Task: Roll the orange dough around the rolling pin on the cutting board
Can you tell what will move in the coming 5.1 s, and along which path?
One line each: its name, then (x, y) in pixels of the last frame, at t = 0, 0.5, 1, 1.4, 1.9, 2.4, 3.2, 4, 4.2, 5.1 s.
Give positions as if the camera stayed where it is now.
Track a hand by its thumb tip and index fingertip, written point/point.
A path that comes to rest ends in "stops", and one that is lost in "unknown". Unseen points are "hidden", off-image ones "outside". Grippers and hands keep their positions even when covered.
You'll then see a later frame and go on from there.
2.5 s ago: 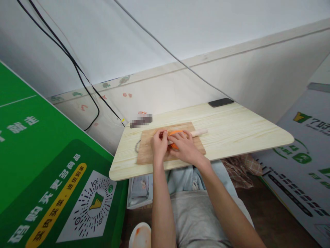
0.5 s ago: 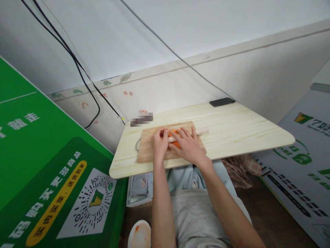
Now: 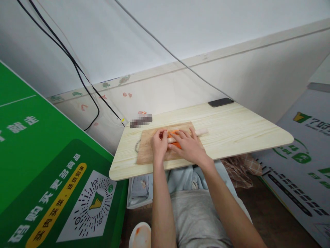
right hand: (170, 143)/(170, 133) (171, 143)/(170, 134) (177, 141)/(170, 134) (175, 142)/(171, 135) (173, 144)/(171, 135) (173, 143)/(170, 133) (174, 144)/(169, 134) (172, 143)/(169, 134) (173, 147)/(170, 136) (173, 143)/(168, 138)

